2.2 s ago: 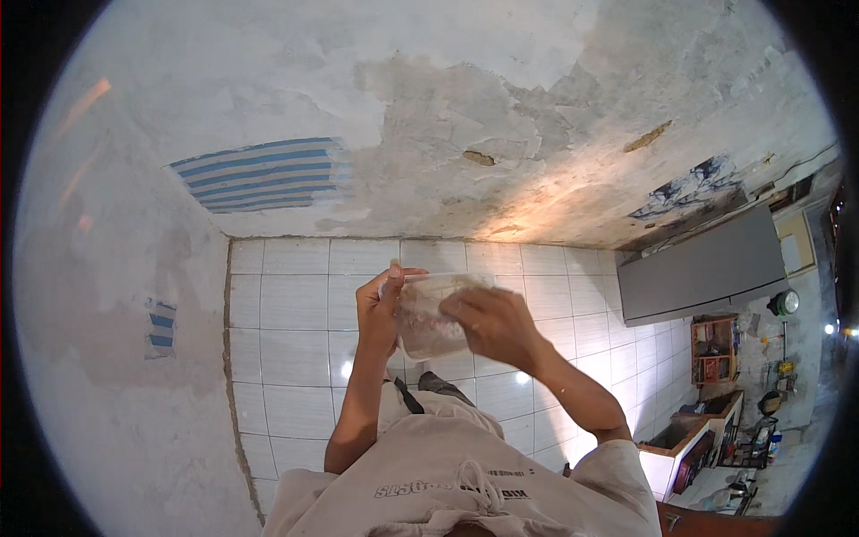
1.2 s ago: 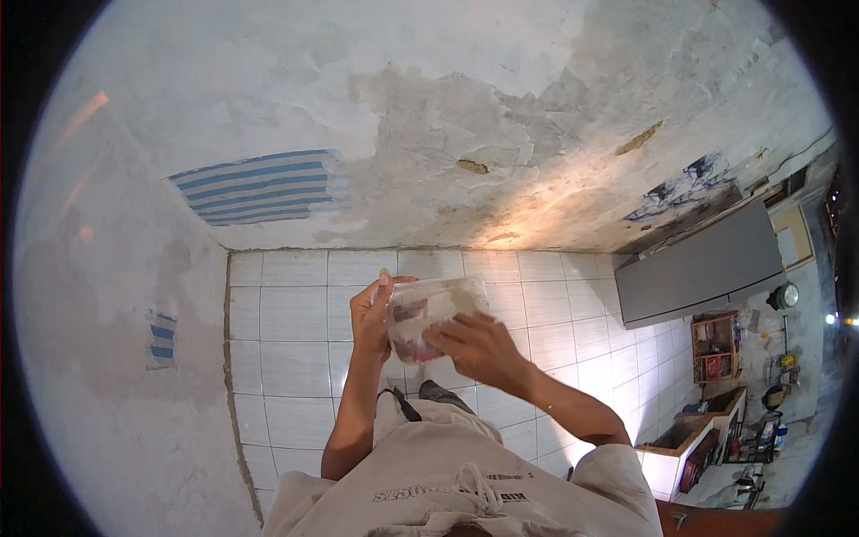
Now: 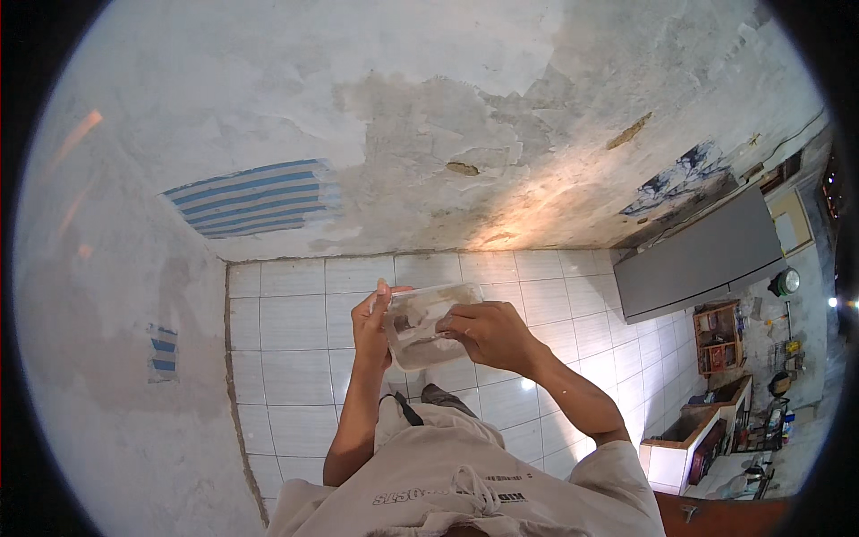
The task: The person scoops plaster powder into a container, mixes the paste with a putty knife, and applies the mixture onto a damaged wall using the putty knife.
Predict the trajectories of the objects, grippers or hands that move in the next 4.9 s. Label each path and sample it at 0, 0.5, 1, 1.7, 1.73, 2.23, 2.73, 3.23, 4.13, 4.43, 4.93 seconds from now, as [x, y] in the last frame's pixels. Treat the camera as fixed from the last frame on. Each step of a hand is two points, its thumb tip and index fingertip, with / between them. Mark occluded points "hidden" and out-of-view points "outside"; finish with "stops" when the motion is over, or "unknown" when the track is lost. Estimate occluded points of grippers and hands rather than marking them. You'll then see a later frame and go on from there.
clear rectangular plastic container: [434, 325] [433, 325] [444, 323] [436, 325] [435, 325] [438, 313] [481, 301] [512, 299] [530, 295] [524, 294] [519, 290]
red putty knife: [434, 336] [441, 333] [445, 321] [452, 304] [452, 305] [458, 322] [498, 296] [542, 308] [530, 291] [532, 291] [525, 294]
left hand: [379, 284]/[406, 292] [382, 281]/[407, 291] [394, 278]/[415, 288] [388, 276]/[407, 286] [389, 275]/[408, 286] [391, 270]/[409, 282] [441, 257]/[451, 265] [479, 258]/[487, 267] [505, 247]/[508, 259] [495, 247]/[501, 259] [485, 253]/[495, 263]
right hand: [452, 337]/[447, 332] [464, 338]/[455, 329] [468, 329]/[462, 321] [465, 320]/[458, 312] [465, 318]/[458, 311] [476, 333]/[469, 322] [516, 308]/[508, 301] [552, 311]/[544, 304] [546, 299]/[537, 288] [546, 304]/[538, 294] [539, 304]/[529, 290]

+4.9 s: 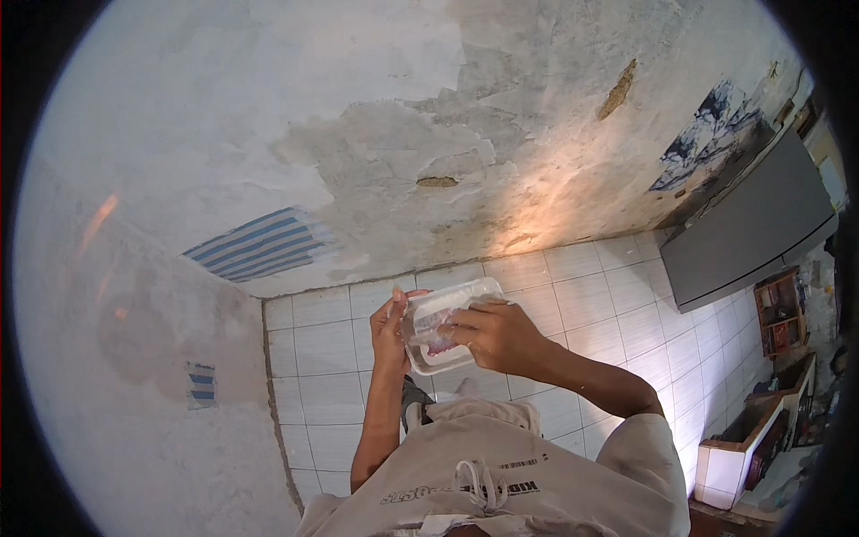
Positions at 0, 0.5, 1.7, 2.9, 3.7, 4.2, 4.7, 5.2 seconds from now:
clear rectangular plastic container: [452, 326] [442, 321] [433, 328] [439, 344] [439, 332] [440, 337] [438, 344] [436, 344]
red putty knife: [443, 336] [439, 327] [433, 353] [444, 334] [447, 332] [452, 347] [445, 363] [439, 337]
left hand: [398, 292]/[424, 298] [382, 291]/[409, 294] [375, 302]/[399, 304] [381, 310]/[405, 314] [369, 316]/[396, 311] [377, 305]/[403, 307] [381, 308]/[407, 315] [377, 311]/[402, 318]
right hand: [464, 345]/[447, 332] [461, 330]/[443, 318] [452, 346]/[441, 343] [468, 336]/[455, 332] [474, 335]/[462, 329] [471, 344]/[460, 343] [462, 360]/[450, 359] [459, 348]/[446, 343]

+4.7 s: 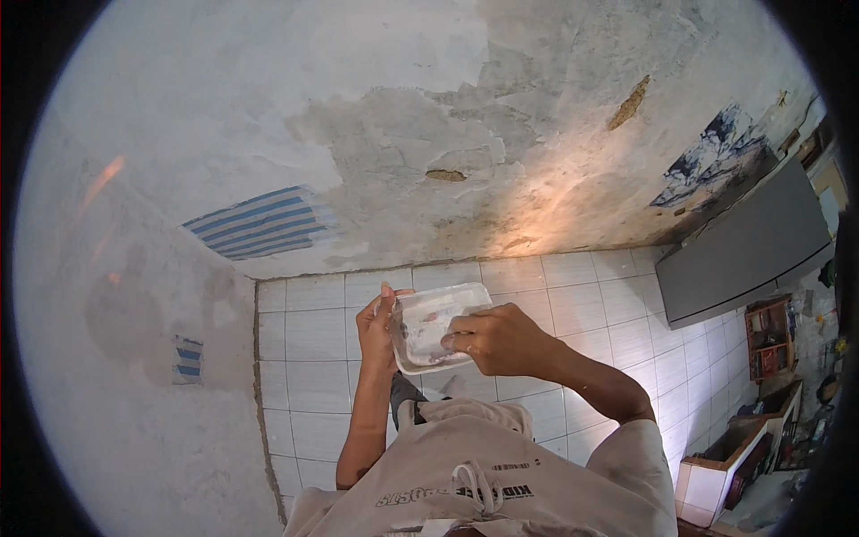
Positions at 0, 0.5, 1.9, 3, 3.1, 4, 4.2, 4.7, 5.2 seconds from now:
red putty knife: [448, 345] [444, 319] [440, 307] [427, 318] [426, 317] [448, 327] [448, 332] [448, 337] [442, 331]
right hand: [466, 343]/[453, 341] [463, 331]/[450, 325] [463, 324]/[447, 313] [457, 324]/[434, 307] [454, 322]/[432, 307] [467, 327]/[462, 320] [461, 335]/[453, 324] [459, 337]/[447, 328] [462, 335]/[455, 331]

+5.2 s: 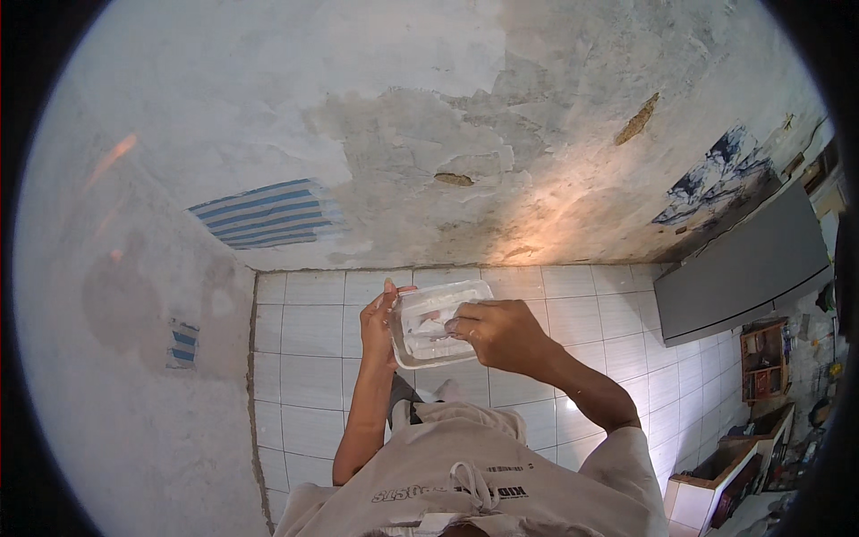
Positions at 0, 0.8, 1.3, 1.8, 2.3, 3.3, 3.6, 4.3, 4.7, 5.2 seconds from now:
clear rectangular plastic container: [442, 324] [450, 328] [447, 328] [443, 315] [424, 284] [370, 198] [377, 190] [356, 191] [357, 200] [351, 194]
red putty knife: [444, 326] [452, 340] [452, 320] [477, 258] [489, 242] [455, 221] [446, 213] [446, 189] [467, 225] [432, 193]
left hand: [388, 281]/[415, 291] [401, 285]/[422, 296] [404, 276]/[425, 291] [392, 278]/[416, 288] [364, 272]/[386, 269] [339, 162]/[361, 171] [351, 150]/[372, 162] [334, 152]/[350, 165] [340, 158]/[354, 172] [335, 154]/[350, 167]
right hand: [464, 331]/[457, 327] [468, 348]/[452, 331] [462, 331]/[458, 318] [489, 260]/[483, 251] [498, 251]/[496, 241] [453, 221]/[452, 221] [444, 211]/[444, 213] [447, 186]/[445, 191] [465, 224]/[462, 226] [431, 192]/[428, 194]

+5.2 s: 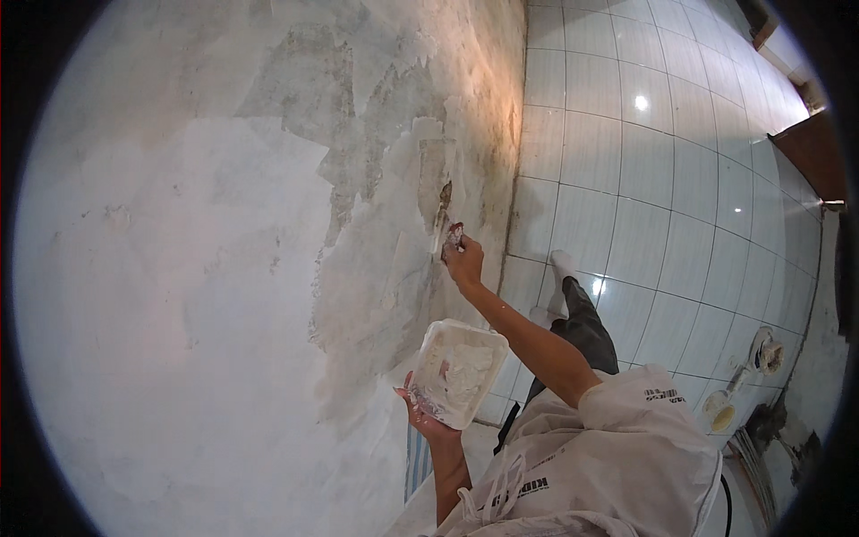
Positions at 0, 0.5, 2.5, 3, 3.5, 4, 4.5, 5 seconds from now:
clear rectangular plastic container: [456, 373] [463, 365] [469, 371] [477, 381] [480, 387] [475, 376] [455, 373] [455, 365]
red putty knife: [450, 239] [464, 224] [464, 379] [461, 387] [466, 386] [459, 292] [495, 207] [447, 213]
left hand: [396, 392]/[414, 368] [399, 380]/[419, 357] [397, 363]/[430, 345] [404, 368]/[438, 354] [409, 373]/[442, 359] [401, 367]/[436, 352] [384, 376]/[411, 359] [386, 367]/[413, 352]
right hand: [449, 242]/[449, 244] [461, 227]/[463, 225] [481, 375]/[463, 366] [472, 390]/[463, 374] [464, 387]/[461, 372] [468, 289]/[448, 275] [499, 214]/[496, 204] [444, 219]/[453, 212]

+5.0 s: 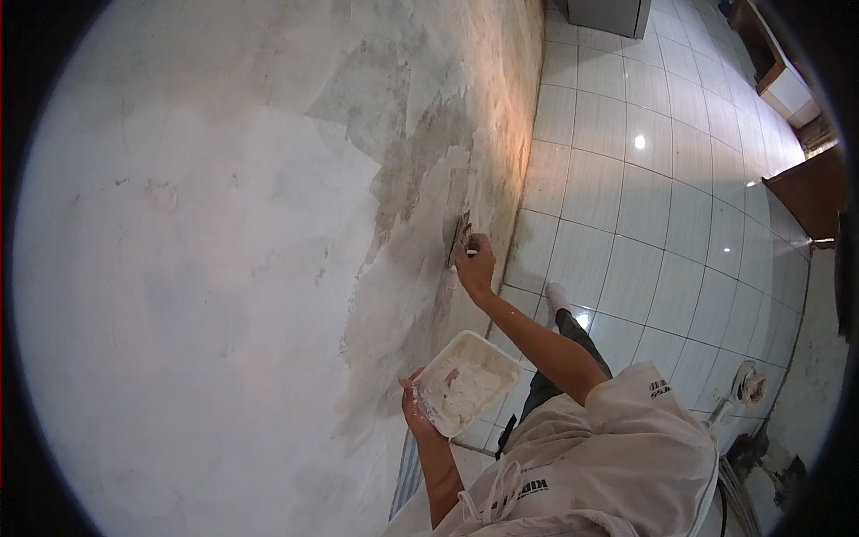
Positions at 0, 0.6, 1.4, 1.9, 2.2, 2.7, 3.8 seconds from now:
clear rectangular plastic container: [466, 383] [468, 377] [475, 378] [475, 379] [478, 373] [503, 353] [497, 372]
red putty knife: [463, 240] [476, 264] [490, 252] [469, 250] [530, 233] [489, 326] [486, 376]
left hand: [400, 381]/[425, 368] [404, 374]/[429, 364] [408, 374]/[435, 363] [410, 376]/[435, 365] [413, 372]/[439, 361] [432, 337]/[459, 329] [427, 355]/[454, 348]
right hand: [460, 246]/[468, 240] [478, 266]/[481, 260] [491, 254]/[493, 250] [468, 253]/[471, 241] [537, 239]/[536, 226] [513, 327]/[495, 317] [499, 378]/[480, 361]

